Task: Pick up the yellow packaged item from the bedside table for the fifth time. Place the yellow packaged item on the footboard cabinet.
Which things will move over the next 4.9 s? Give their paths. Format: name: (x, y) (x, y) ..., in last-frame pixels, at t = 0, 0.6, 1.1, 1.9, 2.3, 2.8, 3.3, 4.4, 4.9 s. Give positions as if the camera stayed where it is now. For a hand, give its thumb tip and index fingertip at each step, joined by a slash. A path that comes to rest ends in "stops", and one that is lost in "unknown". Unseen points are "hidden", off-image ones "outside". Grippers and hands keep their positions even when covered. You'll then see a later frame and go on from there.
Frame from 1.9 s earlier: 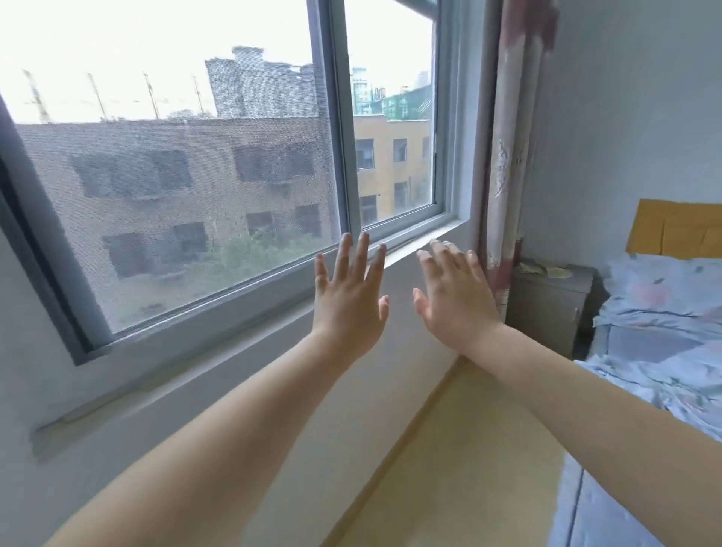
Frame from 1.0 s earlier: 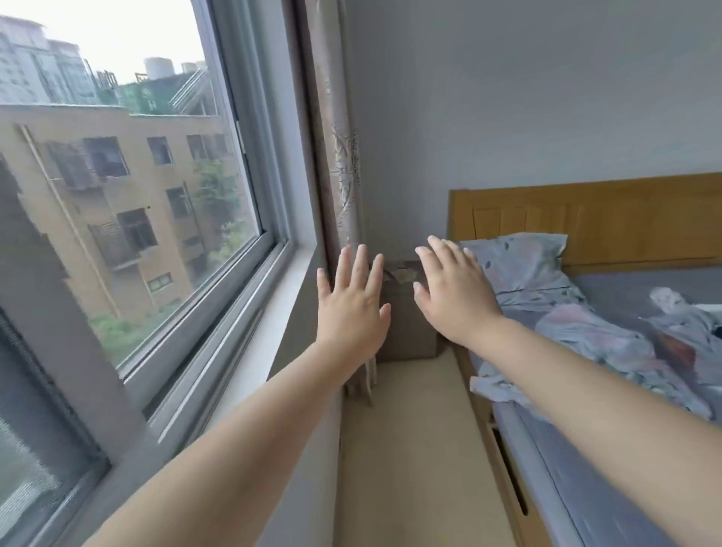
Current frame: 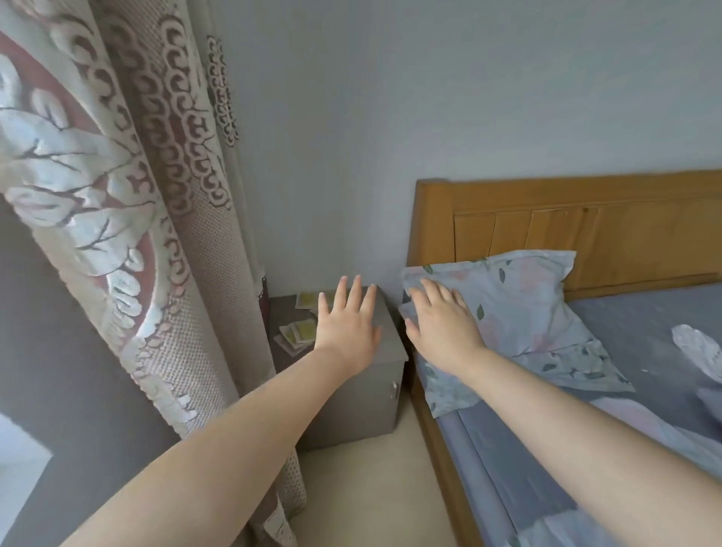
pair of yellow and white packets: (302, 332) (302, 332) (302, 332) (315, 329) (318, 328) (319, 329) (319, 327) (337, 307) (381, 374)
yellow and white packet: hidden (344, 327) (344, 327) (345, 323) (347, 310) (327, 311) (346, 306) (366, 316) (415, 405)
yellow and white packet: hidden hidden (314, 277) (314, 277) (314, 277) (314, 277) (326, 271) (351, 275) (397, 339)
left hand: (379, 319)/(370, 278) (337, 290)/(328, 277) (301, 329)/(288, 323) (314, 336)/(299, 330) (314, 335)/(307, 330) (318, 337)/(307, 331) (310, 334)/(309, 331) (343, 317)/(340, 312) (389, 389)/(391, 385)
right hand: (407, 315)/(412, 283) (359, 282)/(362, 272) (344, 319)/(351, 308) (342, 330)/(353, 317) (344, 312)/(350, 314) (332, 312)/(335, 306) (342, 310)/(345, 309) (358, 317)/(358, 320) (407, 399)/(412, 401)

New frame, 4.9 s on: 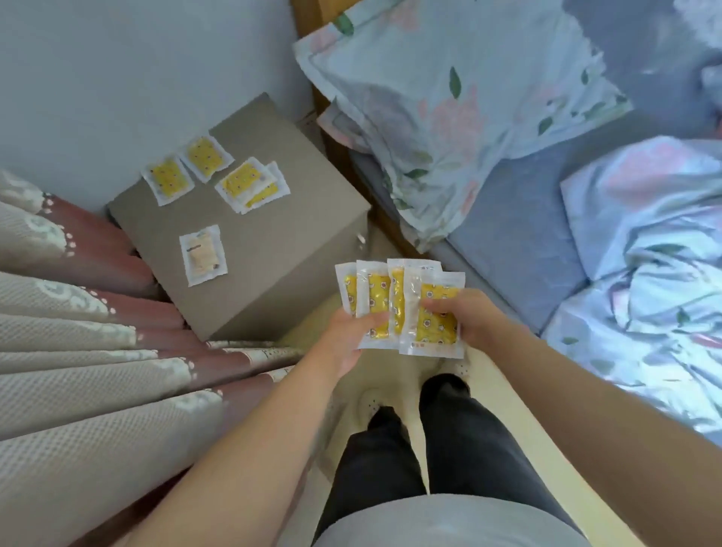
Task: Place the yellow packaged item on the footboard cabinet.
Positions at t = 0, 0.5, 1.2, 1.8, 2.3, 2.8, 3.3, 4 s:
pair of yellow and white packets: (370, 301) (651, 470) outside outside outside outside outside outside
yellow and white packet: (434, 314) (701, 536) outside outside outside outside outside outside
yellow and white packet: (404, 290) outside outside hidden hidden hidden hidden hidden
left hand: (390, 315)/(387, 299) (675, 510)/(652, 477) outside outside outside outside outside outside
right hand: (418, 307)/(421, 299) (703, 526)/(697, 512) outside outside unknown

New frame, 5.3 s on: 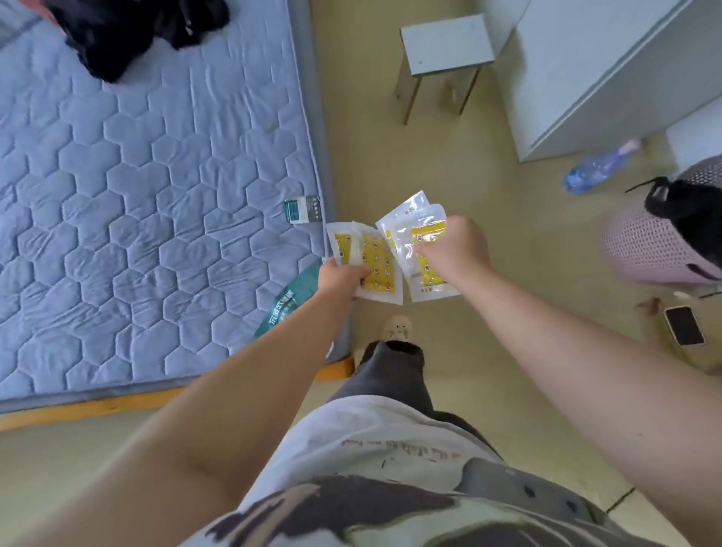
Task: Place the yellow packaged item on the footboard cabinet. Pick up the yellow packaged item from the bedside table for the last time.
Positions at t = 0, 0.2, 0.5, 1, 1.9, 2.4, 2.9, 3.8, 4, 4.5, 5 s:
pair of yellow and white packets: (369, 261) (407, 183) (447, 45) outside outside outside outside outside outside hidden hidden
yellow and white packet: (428, 253) (474, 159) (514, 7) outside outside outside outside outside outside outside hidden
yellow and white packet: (403, 217) (447, 127) outside outside outside outside outside outside outside hidden hidden
left hand: (369, 269)/(357, 259) (411, 191)/(402, 180) (451, 51)/(445, 33) outside outside outside outside outside outside outside outside
right hand: (421, 244)/(437, 245) (466, 160)/(483, 153) (500, 13)/(509, 13) outside outside outside outside outside outside outside outside

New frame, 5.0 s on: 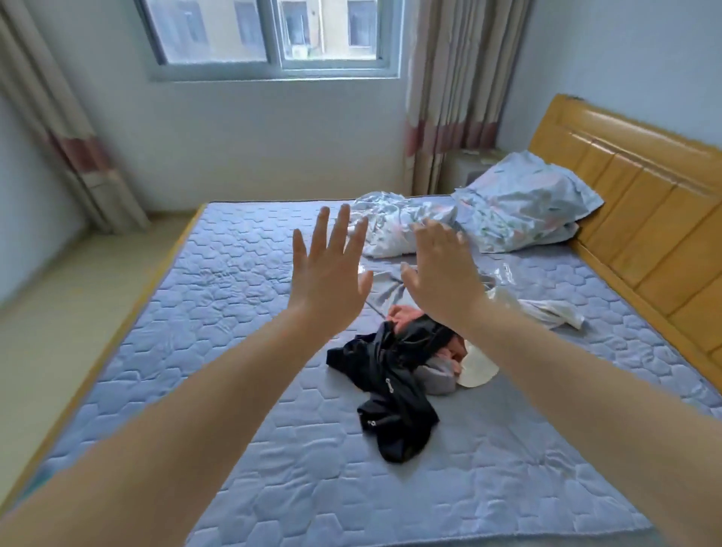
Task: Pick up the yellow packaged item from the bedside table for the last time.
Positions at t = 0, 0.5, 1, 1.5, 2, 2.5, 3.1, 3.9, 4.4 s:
left hand: (373, 263)/(360, 208) (175, 219)/(144, 166) outside outside outside outside outside (98, 52)/(95, 32) (187, 59)/(190, 44)
right hand: (402, 266)/(414, 227) (205, 209)/(209, 168) outside outside outside outside outside (101, 51)/(107, 42) (190, 56)/(196, 48)

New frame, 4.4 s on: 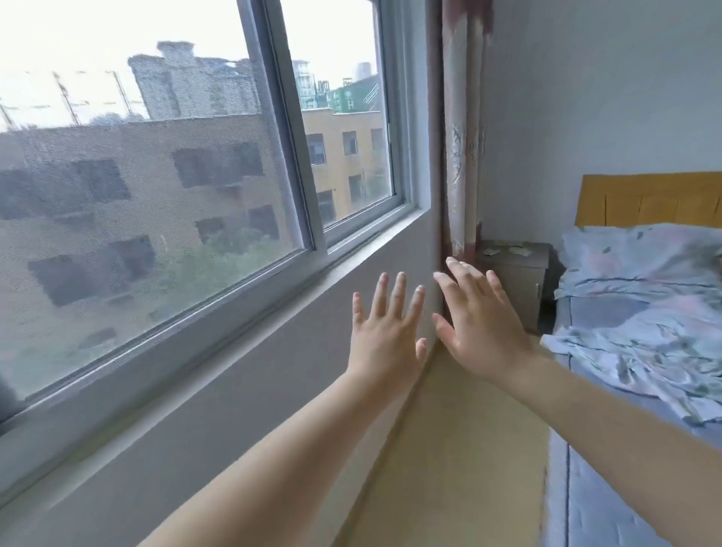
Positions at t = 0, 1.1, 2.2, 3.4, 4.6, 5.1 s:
yellow and white packet: hidden (490, 253) (490, 253) (490, 253) (494, 251) (496, 235)
left hand: (423, 332)/(419, 276) (482, 224)/(489, 207) (510, 230)/(512, 225) (498, 252)/(495, 253) (496, 251)/(487, 247) (494, 234)/(494, 235)
right hand: (437, 313)/(444, 277) (496, 218)/(501, 208) (520, 227)/(524, 227) (517, 250)/(519, 249) (519, 252)/(522, 252) (527, 249)/(530, 249)

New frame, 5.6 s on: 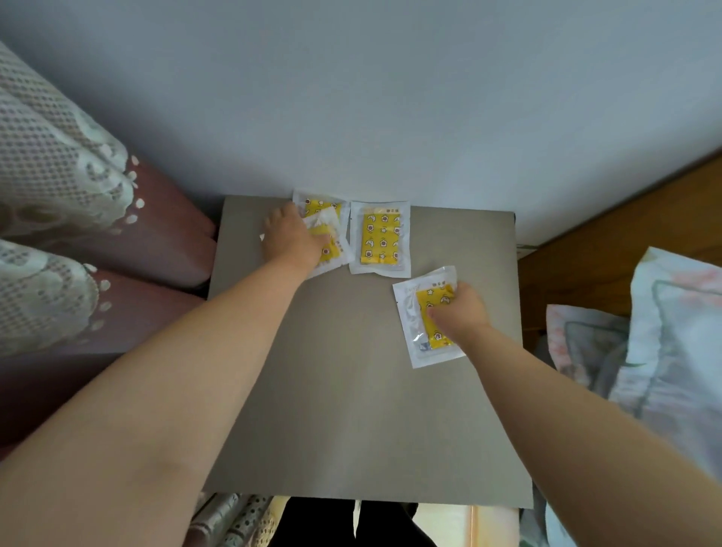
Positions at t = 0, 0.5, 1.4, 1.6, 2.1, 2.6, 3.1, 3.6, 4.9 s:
yellow and white packet: (322, 242) (326, 267) (343, 252) (347, 252) (337, 277) (330, 283) (413, 288) (435, 306) (428, 351)
pair of yellow and white packets: (432, 316) (434, 317) (434, 317) (433, 317) (492, 321) (507, 331) (554, 299) (491, 294) (491, 356)
yellow and white packet: (324, 208) (344, 226) (367, 248) (372, 250) (368, 266) (370, 278) (441, 257) (432, 266) hidden
yellow and white packet: (380, 238) (380, 238) (380, 238) (380, 238) (380, 238) (380, 238) (380, 238) (453, 247) (435, 296)
left hand: (327, 234)/(297, 213) (339, 245)/(312, 233) (355, 255)/(313, 227) (357, 258)/(335, 238) (342, 279)/(333, 253) (350, 287)/(342, 275) (432, 292)/(424, 282) (447, 282)/(429, 284) (439, 338)/(432, 325)
right hand: (437, 307)/(437, 297) (436, 306)/(437, 298) (433, 303)/(436, 295) (434, 304)/(437, 297) (486, 310)/(504, 305) (505, 318)/(512, 315) (553, 291)/(545, 287) (482, 282)/(485, 284) (472, 347)/(467, 333)

